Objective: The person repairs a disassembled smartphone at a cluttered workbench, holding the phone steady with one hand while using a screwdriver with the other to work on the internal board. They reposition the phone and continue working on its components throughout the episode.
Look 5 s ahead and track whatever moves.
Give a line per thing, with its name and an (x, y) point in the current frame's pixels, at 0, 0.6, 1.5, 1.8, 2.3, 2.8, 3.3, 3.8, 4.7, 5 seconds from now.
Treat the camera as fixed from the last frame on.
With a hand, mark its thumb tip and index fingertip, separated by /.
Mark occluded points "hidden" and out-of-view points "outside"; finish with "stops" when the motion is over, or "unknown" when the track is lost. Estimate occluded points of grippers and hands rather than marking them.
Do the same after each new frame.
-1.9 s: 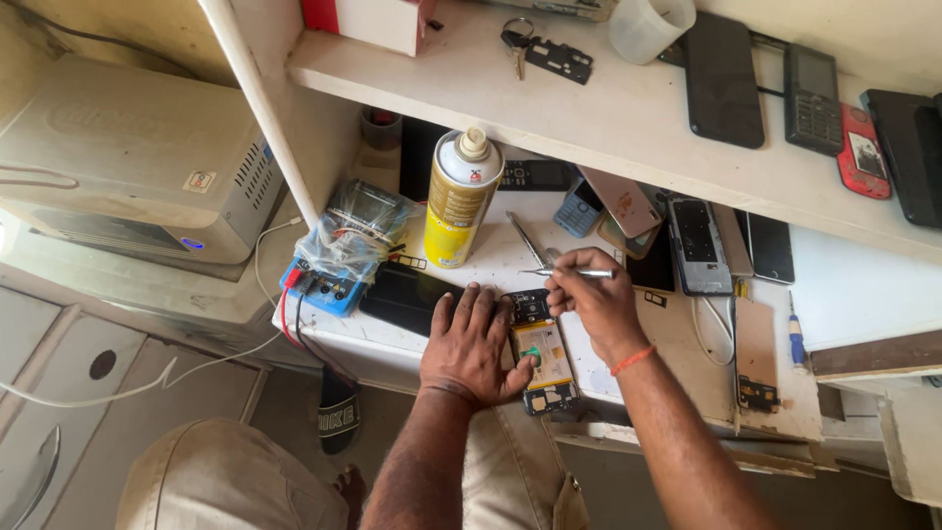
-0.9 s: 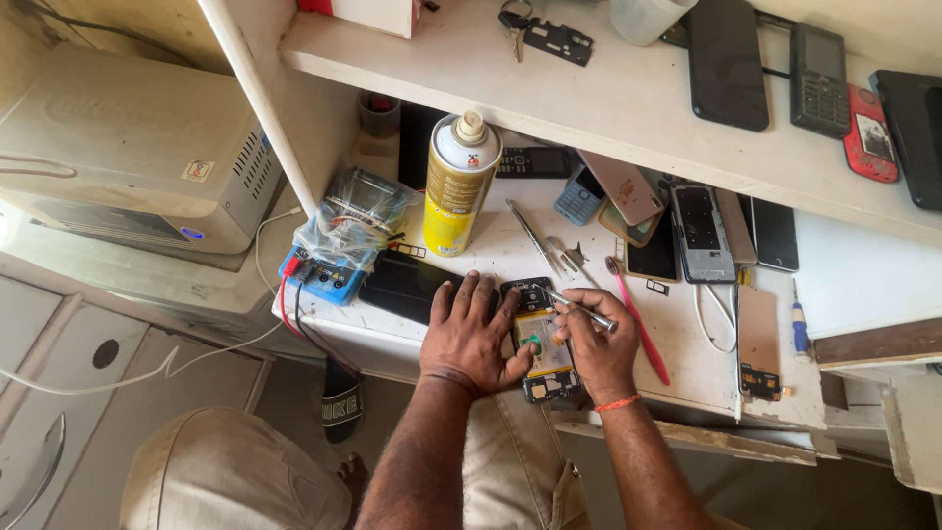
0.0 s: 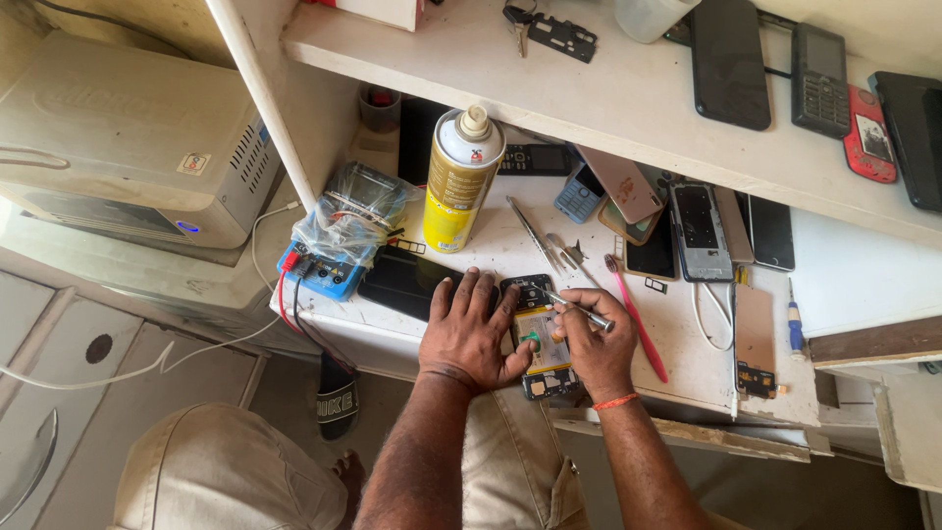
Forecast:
silver precision screwdriver: (580, 309) (579, 302) (566, 257) (564, 259) (561, 261) stops
right hand: (571, 308)/(564, 297) (568, 301)/(562, 290) (542, 260)/(566, 229) (551, 261)/(553, 239) (542, 261)/(563, 256) (534, 260)/(555, 256) (535, 259)/(556, 252) (534, 263)/(543, 249) (536, 266)/(554, 252) (539, 270)/(551, 245)

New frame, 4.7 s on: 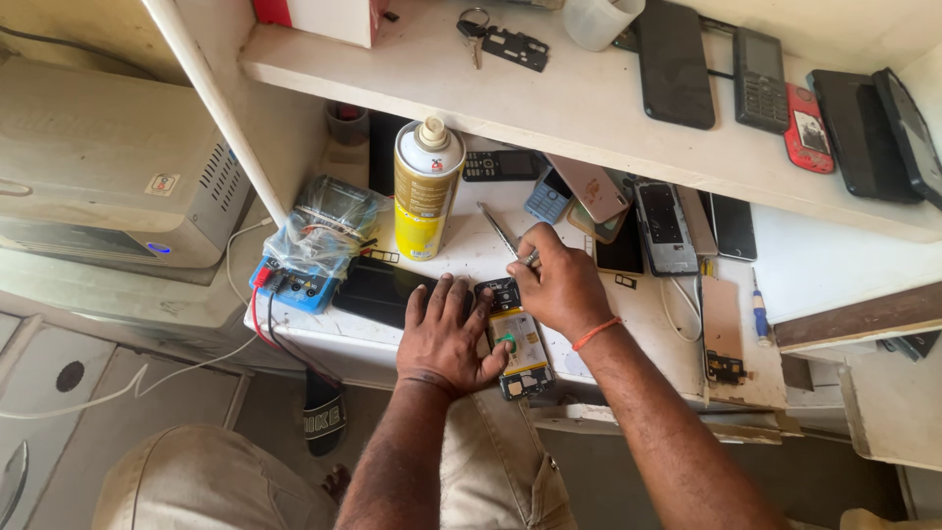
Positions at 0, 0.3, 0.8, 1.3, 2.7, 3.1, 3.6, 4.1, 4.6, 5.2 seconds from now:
silver precision screwdriver: (528, 261) (531, 266) (550, 257) (609, 304) (612, 299) (609, 297) (575, 291) (561, 296) stops
right hand: (512, 269)/(529, 254) (514, 272)/(525, 247) (538, 257)/(549, 227) (597, 300)/(647, 273) (599, 294)/(642, 273) (595, 292)/(636, 268) (563, 287)/(602, 260) (549, 293)/(584, 263) stops

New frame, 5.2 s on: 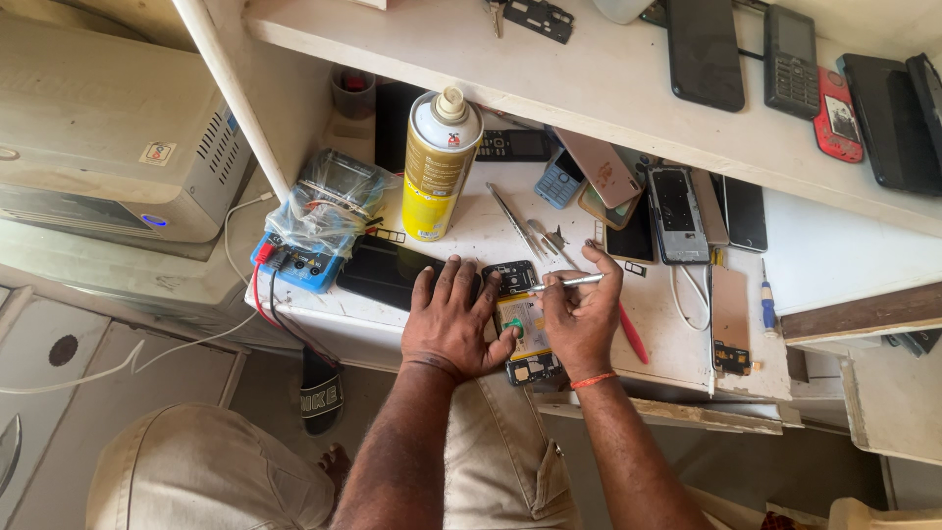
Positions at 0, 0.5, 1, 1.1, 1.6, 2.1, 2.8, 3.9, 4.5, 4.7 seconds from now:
silver precision screwdriver: (564, 283) (568, 284) (565, 284) (563, 283) (561, 282) (559, 282) (557, 281) (536, 265) (531, 267) (529, 272)
left hand: (514, 328)/(490, 270) (517, 331)/(508, 283) (517, 332)/(495, 273) stops
right hand: (550, 282)/(585, 250) (554, 281)/(591, 250) (552, 281)/(602, 244) (550, 282)/(600, 244) (547, 281)/(595, 243) (545, 281)/(593, 242) (543, 281)/(586, 242) (516, 265)/(539, 255) (514, 275)/(533, 259) (521, 278)/(520, 262)

